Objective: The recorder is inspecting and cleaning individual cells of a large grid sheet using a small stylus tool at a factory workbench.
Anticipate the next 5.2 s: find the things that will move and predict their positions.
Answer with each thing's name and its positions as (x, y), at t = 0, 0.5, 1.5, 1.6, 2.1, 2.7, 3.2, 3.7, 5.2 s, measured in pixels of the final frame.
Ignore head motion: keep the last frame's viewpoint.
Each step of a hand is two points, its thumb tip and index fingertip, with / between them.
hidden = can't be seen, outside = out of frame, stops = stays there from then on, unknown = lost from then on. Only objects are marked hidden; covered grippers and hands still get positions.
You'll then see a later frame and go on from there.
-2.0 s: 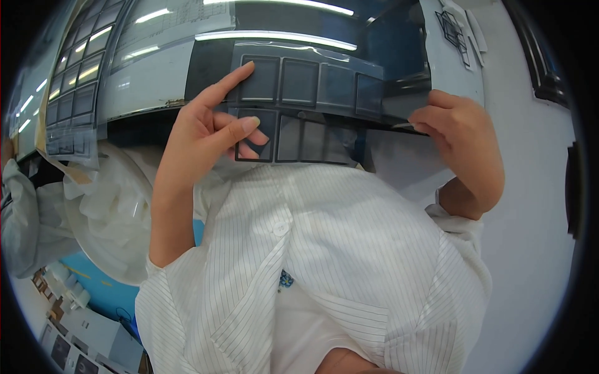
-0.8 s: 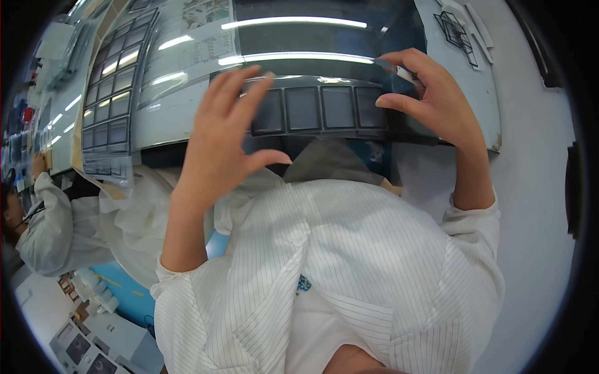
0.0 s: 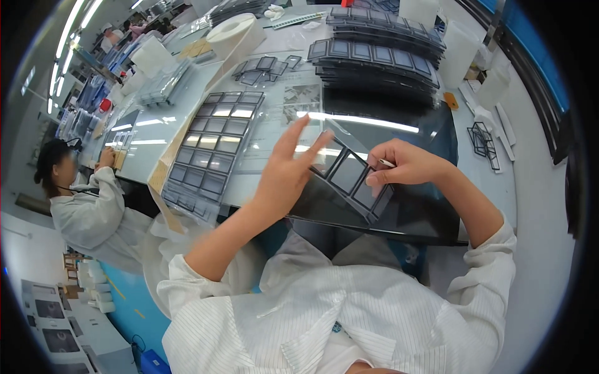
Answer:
small metal stylus tool: (385, 163) (343, 139) (328, 160) (329, 160) (330, 158) (331, 157) (328, 142) (357, 129) (453, 158)
short strip of black-framed cells: (348, 175) (309, 151) (273, 69) (264, 68) (264, 68) (264, 68) (264, 68) (264, 68) hidden
short strip of black-framed cells: (348, 175) (310, 152) (270, 70) (265, 70) hidden hidden hidden hidden hidden
large clear sheet with black grid: (212, 145) (212, 145) (212, 145) (212, 145) (212, 145) (212, 145) (218, 148) (304, 202) (379, 207)
left hand: (313, 167)/(335, 145) (284, 144)/(303, 137) (238, 61)/(248, 61) (230, 63)/(236, 64) (226, 121)/(227, 115) (222, 203)/(219, 191) (186, 155)/(185, 157) (320, 253)/(314, 261) (285, 226)/(286, 237)
right hand: (370, 183)/(384, 178) (330, 156)/(329, 154) (330, 164)/(323, 157) (326, 165)/(319, 158) (330, 164)/(322, 158) (329, 164)/(325, 157) (324, 151)/(323, 147) (348, 135)/(344, 147) (443, 165)/(443, 173)

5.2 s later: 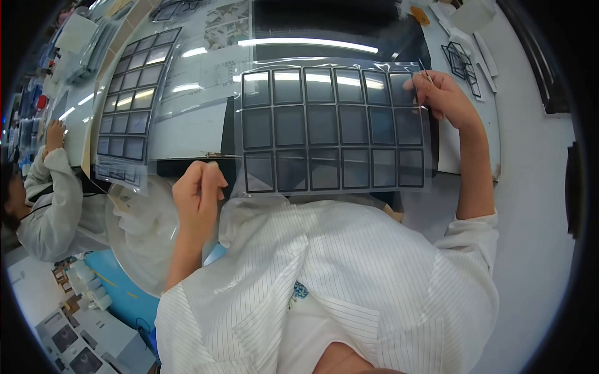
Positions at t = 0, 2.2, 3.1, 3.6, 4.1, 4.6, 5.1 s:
small metal stylus tool: (426, 73) (433, 84) (415, 49) (426, 53) (412, 53) stops
large clear sheet with black grid: (335, 129) (335, 142) (349, 139) (343, 144) (341, 148) (332, 147) (329, 146)
left hand: (216, 170)/(221, 183) (242, 148)/(263, 166) (228, 170)/(237, 177) (275, 168)/(250, 130) (277, 168)/(237, 115) (229, 137)/(185, 105) (205, 151)/(197, 153)
right hand: (413, 79)/(413, 89) (413, 86)/(412, 88) (392, 55)/(396, 46) (402, 57)/(405, 46) (392, 66)/(402, 45) (394, 68)/(404, 47) (390, 67)/(398, 48)

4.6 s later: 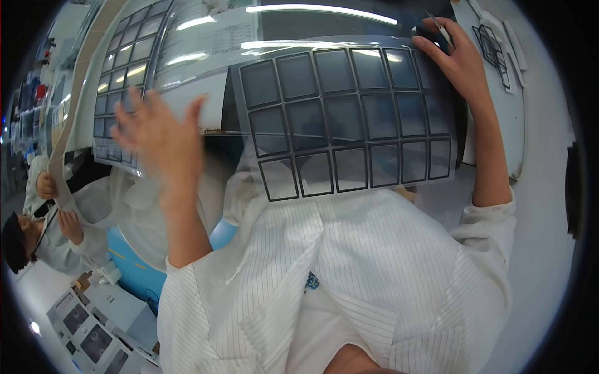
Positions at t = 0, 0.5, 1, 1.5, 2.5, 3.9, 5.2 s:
small metal stylus tool: (442, 31) (437, 30) (441, 38) (441, 50) (447, 43) (434, 42) (454, 53)
large clear sheet with black grid: (346, 120) (345, 118) (354, 120) (331, 116) (334, 106) (323, 102) (321, 118)
left hand: (230, 111)/(180, 78) (201, 129)/(194, 130) (237, 116)/(247, 125) (188, 105)/(203, 122) (397, 22)/(364, 23) (197, 145)/(205, 168) (189, 158)/(207, 200)
right hand: (421, 42)/(432, 21) (416, 40)/(426, 21) (427, 40)/(436, 41) (419, 46)/(430, 56) (425, 36)/(411, 34) (416, 37)/(421, 65) (427, 39)/(445, 78)

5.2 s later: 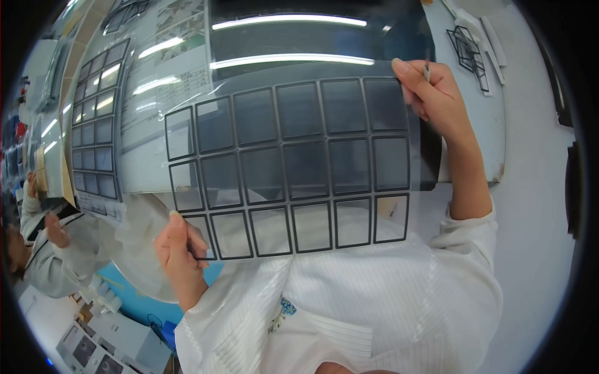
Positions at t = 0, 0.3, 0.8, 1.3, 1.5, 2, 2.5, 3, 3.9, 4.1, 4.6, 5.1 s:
small metal stylus tool: (427, 72) (434, 65) (442, 61) (443, 60) (435, 57) hidden hidden hidden (426, 50) (423, 49) stops
large clear sheet with black grid: (285, 168) (281, 170) (276, 169) (285, 170) (290, 171) (331, 165) (304, 168) (289, 165) (299, 152) stops
left hand: (169, 212)/(192, 247) (174, 212)/(206, 244) (193, 209)/(223, 243) (194, 202)/(223, 237) (190, 198)/(216, 235) (173, 191)/(197, 226) (173, 191)/(212, 228) (178, 188)/(221, 231) (246, 202)/(265, 187) (247, 211)/(268, 205) (258, 203)/(264, 192) (268, 206)/(264, 203)
right hand: (396, 60)/(416, 99) (401, 60)/(423, 96) (412, 56)/(430, 89) (411, 52)/(430, 84) (408, 52)/(424, 84) (405, 45)/(415, 85) (403, 45)/(415, 78) (409, 44)/(410, 62) (403, 45)/(406, 65) (401, 46)/(405, 67) (399, 46)/(404, 67) (398, 47)/(407, 71)

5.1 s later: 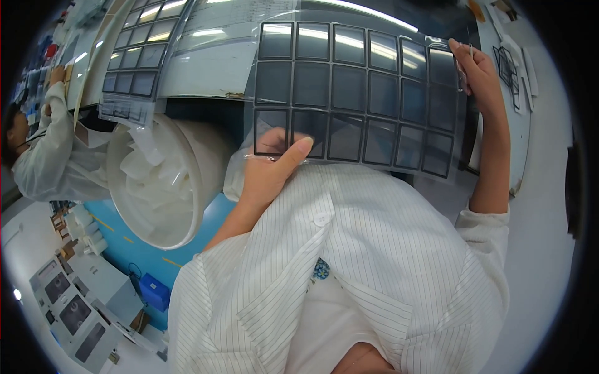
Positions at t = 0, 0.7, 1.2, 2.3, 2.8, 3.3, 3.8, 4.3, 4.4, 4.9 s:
small metal stylus tool: (471, 51) (458, 41) (447, 34) (536, 124) (459, 54) (334, 22) (327, 24) outside outside (390, 13)
large clear sheet with black grid: (358, 92) (357, 94) (348, 96) (499, 144) (489, 142) stops
large clear sheet with black grid: (142, 42) (142, 42) (142, 42) (142, 42) (142, 42) (142, 42) (138, 36) (213, 57) (228, 69) (248, 73)
left hand: (307, 145)/(303, 143) (320, 131)/(319, 134) (295, 139)/(291, 142) (448, 144)/(427, 135) (211, 8)/(203, 10) outside outside (323, 80)/(308, 74) (341, 113)/(330, 106) (158, 96)/(153, 106)
right hand: (452, 42)/(456, 64) (452, 39)/(460, 62) (444, 38)/(454, 69) (527, 126)/(532, 132) (448, 61)/(453, 60) (332, 26)/(328, 15) (328, 26)/(326, 16) outside/(320, 1) outside/(326, 9) (367, 16)/(370, 24)

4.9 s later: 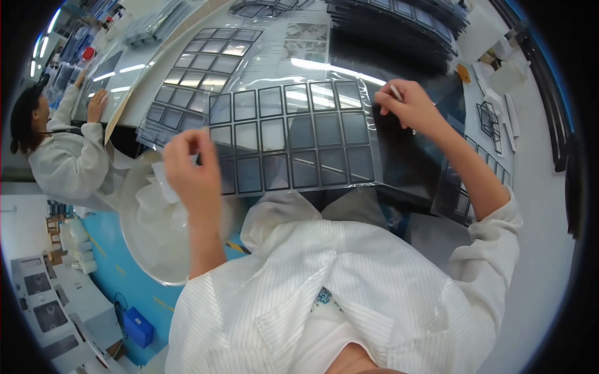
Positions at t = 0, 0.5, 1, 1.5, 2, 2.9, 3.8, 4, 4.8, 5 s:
small metal stylus tool: (394, 91) (372, 64) (440, 109) (447, 132) (451, 134) (488, 165) (476, 159) (475, 161) (472, 167) (472, 168)
large clear sheet with black grid: (288, 136) (282, 131) (343, 163) (351, 169) (353, 173) (372, 205) (373, 189) stops
left hand: (212, 138)/(204, 145) (211, 151)/(215, 168) (262, 170)/(267, 186) (282, 167)/(285, 185) (271, 164)/(278, 185) (293, 187)/(292, 213) (300, 155)/(285, 158) (354, 164)/(367, 136) (352, 146)/(357, 118) (362, 159)/(369, 129)
right hand: (377, 94)/(379, 101) (357, 70)/(357, 77) (417, 109)/(424, 126) (429, 127)/(431, 144) (433, 127)/(435, 148) (469, 163)/(464, 177) (460, 153)/(457, 175) (458, 156)/(457, 179) stops

